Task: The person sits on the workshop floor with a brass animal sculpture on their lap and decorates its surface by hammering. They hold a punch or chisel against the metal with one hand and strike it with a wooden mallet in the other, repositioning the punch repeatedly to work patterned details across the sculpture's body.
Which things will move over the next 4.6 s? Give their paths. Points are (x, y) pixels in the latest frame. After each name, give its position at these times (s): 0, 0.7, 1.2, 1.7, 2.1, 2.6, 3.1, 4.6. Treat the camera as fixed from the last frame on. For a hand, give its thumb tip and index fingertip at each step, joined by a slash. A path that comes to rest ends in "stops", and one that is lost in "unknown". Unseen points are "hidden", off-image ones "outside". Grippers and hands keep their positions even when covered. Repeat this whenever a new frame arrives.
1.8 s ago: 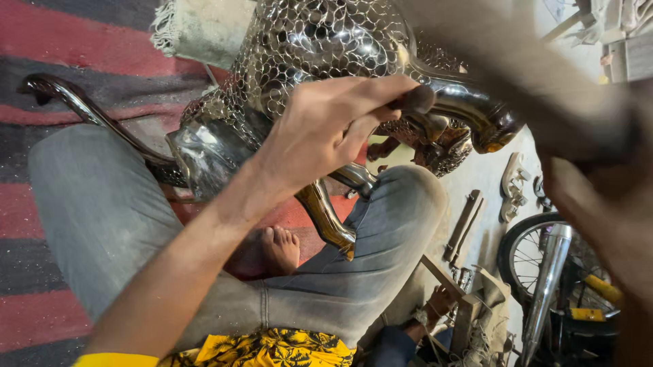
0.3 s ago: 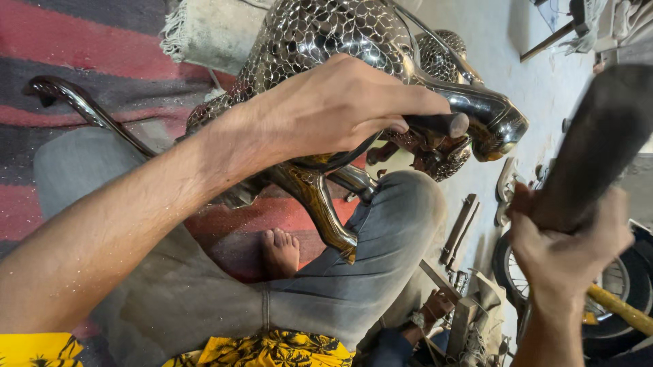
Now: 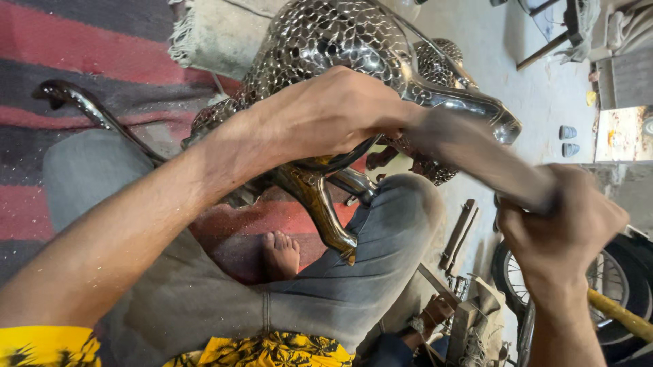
dark wooden mallet stick: (490, 163) (435, 121) (418, 59) (402, 126) (498, 95) (607, 146) (525, 138) (582, 200)
metal chisel with red band: (414, 128) (377, 128) (354, 127) (361, 114) (368, 101) (390, 125) (390, 109) (407, 142)
left hand: (381, 118)/(441, 117) (377, 132)/(392, 117) (363, 129)/(371, 112) (355, 137)/(354, 113) (370, 119)/(378, 88) (370, 131)/(398, 108) (380, 126)/(401, 93) (367, 134)/(418, 122)
right hand: (514, 185)/(534, 188) (518, 148)/(533, 128) (511, 138)/(534, 94) (518, 154)/(523, 129) (505, 177)/(525, 147) (535, 173)/(541, 177) (521, 182)/(552, 182) (535, 191)/(552, 185)

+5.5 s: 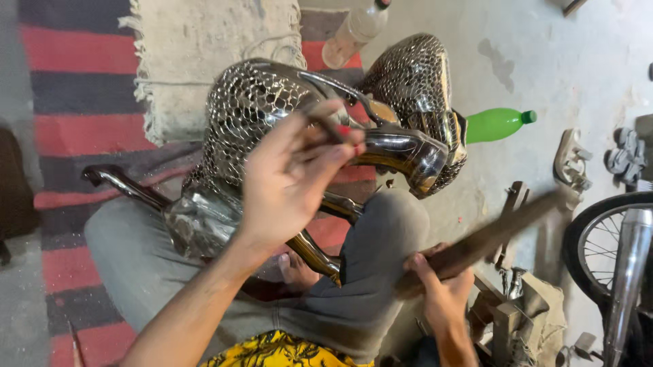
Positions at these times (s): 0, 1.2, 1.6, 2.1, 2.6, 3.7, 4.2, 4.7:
dark wooden mallet stick: (482, 243) (496, 118) (530, 168) (635, 254) (576, 281) (641, 229) (648, 205) (496, 173)
metal chisel with red band: (335, 131) (361, 161) (395, 173) (444, 190) (461, 178) (455, 179) (428, 162) (418, 150)
left hand: (338, 153)/(332, 105) (391, 158)/(391, 132) (407, 169)/(428, 150) (398, 169)/(458, 177) (421, 177)/(474, 169) (412, 159)/(464, 160) (400, 169)/(424, 149) (387, 171)/(416, 162)
right hand: (421, 256)/(435, 251) (562, 152)/(576, 123) (575, 190)/(601, 184) (530, 210)/(546, 219) (458, 239)/(483, 246) (558, 219)/(580, 216) (597, 201)/(603, 204) (562, 217)/(576, 212)

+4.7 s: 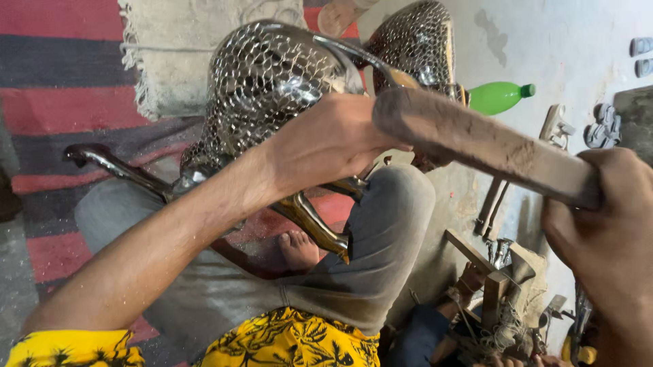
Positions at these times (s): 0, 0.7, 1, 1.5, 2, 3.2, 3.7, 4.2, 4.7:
dark wooden mallet stick: (495, 148) (628, 200) (608, 215) (506, 181) (496, 105) (367, 133) (272, 101) (269, 59) (373, 113)
metal chisel with red band: (429, 124) (416, 107) (426, 120) (426, 148) (403, 122) hidden hidden (341, 121) (348, 113)
left hand: (394, 146)/(427, 136) (404, 134)/(422, 96) (404, 138)/(441, 104) (394, 143)/(451, 135) (380, 141)/(402, 116) (351, 145)/(336, 143) (349, 142)/(322, 135) (358, 133)/(345, 123) (364, 140)/(359, 124)
right hand: (557, 189)/(571, 183) (574, 188)/(580, 191) (551, 204)/(572, 201) (526, 191)/(544, 189) (553, 155)/(571, 133) (506, 117)/(496, 94) (469, 88)/(464, 61) (488, 79)/(483, 50) (517, 83)/(517, 66)

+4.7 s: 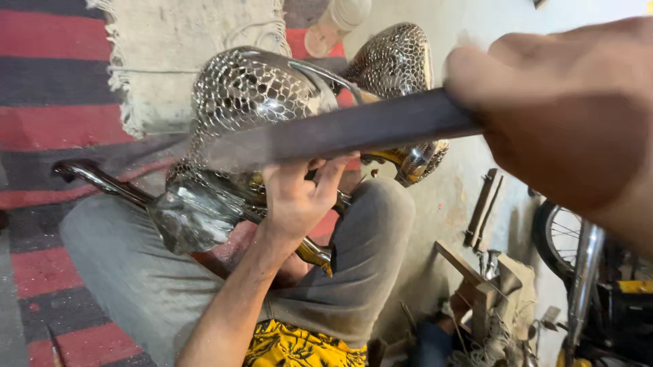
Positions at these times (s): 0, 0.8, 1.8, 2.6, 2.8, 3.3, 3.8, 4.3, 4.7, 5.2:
dark wooden mallet stick: (352, 129) (568, 87) (581, 267) (457, 126) (430, 114) (473, 46) (463, 27) (374, 94) (466, 77) (543, 124)
metal chisel with red band: (331, 129) (343, 114) (441, 196) (376, 153) (362, 143) (344, 127) (327, 130) (346, 132) (366, 149) (407, 115)
left hand: (347, 155)/(342, 140) (354, 143)/(356, 118) (400, 165)/(449, 184) (378, 162)/(387, 124) (369, 159)/(367, 132) (356, 146)/(345, 121) (347, 145)/(333, 128) (349, 148)/(347, 127) (358, 160)/(372, 139) (397, 147)/(413, 104)
right hand: (485, 103)/(483, 87) (488, 170)/(506, 158) (503, 225)/(535, 222) (547, 156)/(560, 138) (542, 134)/(548, 116) (527, 125)/(524, 92) (492, 114)/(483, 80) (485, 117)/(495, 103) (503, 151)/(519, 134) (594, 217)/(591, 224)

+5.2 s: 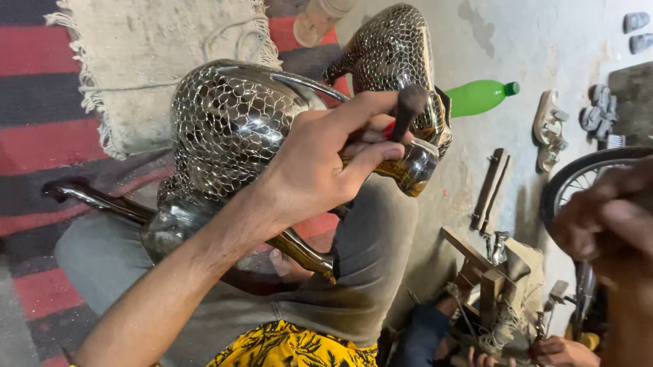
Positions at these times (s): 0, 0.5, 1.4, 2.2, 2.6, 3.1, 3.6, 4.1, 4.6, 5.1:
dark wooden mallet stick: (552, 108) outside (553, 261) (576, 309) (553, 343) (538, 345) (585, 308) (578, 333) (553, 335) (553, 245)
metal chisel with red band: (404, 114) (412, 133) (460, 211) (467, 236) (455, 254) (458, 259) (491, 230) (464, 249) (457, 243) (484, 218)
left hand: (395, 148)/(410, 102) (408, 158)/(415, 115) (421, 180)/(468, 204) (431, 203)/(459, 229) (448, 214)/(482, 239) (452, 218)/(491, 237) (448, 207)/(494, 209) (434, 211)/(461, 232) (438, 209)/(448, 220) (437, 183)/(473, 187)
right hand: (606, 203)/(603, 210) (591, 172)/(597, 175) (513, 226)/(543, 228) (465, 246)/(493, 249) (483, 248)/(512, 270) (487, 256)/(500, 268) (482, 258)/(503, 262) (484, 260)/(515, 275) (498, 259)/(532, 273) (489, 248)/(504, 247)

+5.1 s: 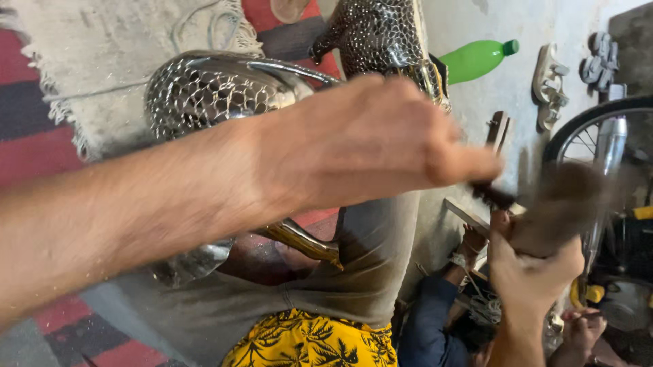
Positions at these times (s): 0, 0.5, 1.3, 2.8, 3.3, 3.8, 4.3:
dark wooden mallet stick: (559, 209) (625, 183) (495, 64) (468, 236) (523, 150) (639, 168) (634, 225)
metal chisel with red band: (490, 194) (373, 114) (380, 111) (430, 204) (420, 90) (443, 129) (467, 165)
left hand: (438, 161)/(476, 162) (382, 142)/(375, 109) (384, 134)/(383, 104) (406, 171)/(434, 186) (409, 128)/(432, 72) (424, 143)/(470, 99) (427, 165)/(496, 156)
right hand: (494, 217)/(509, 215) (561, 182)/(574, 173) (582, 122)/(592, 99) (467, 197)/(476, 211) (439, 211)/(449, 212) (577, 188)/(597, 168) (587, 206)/(624, 208)

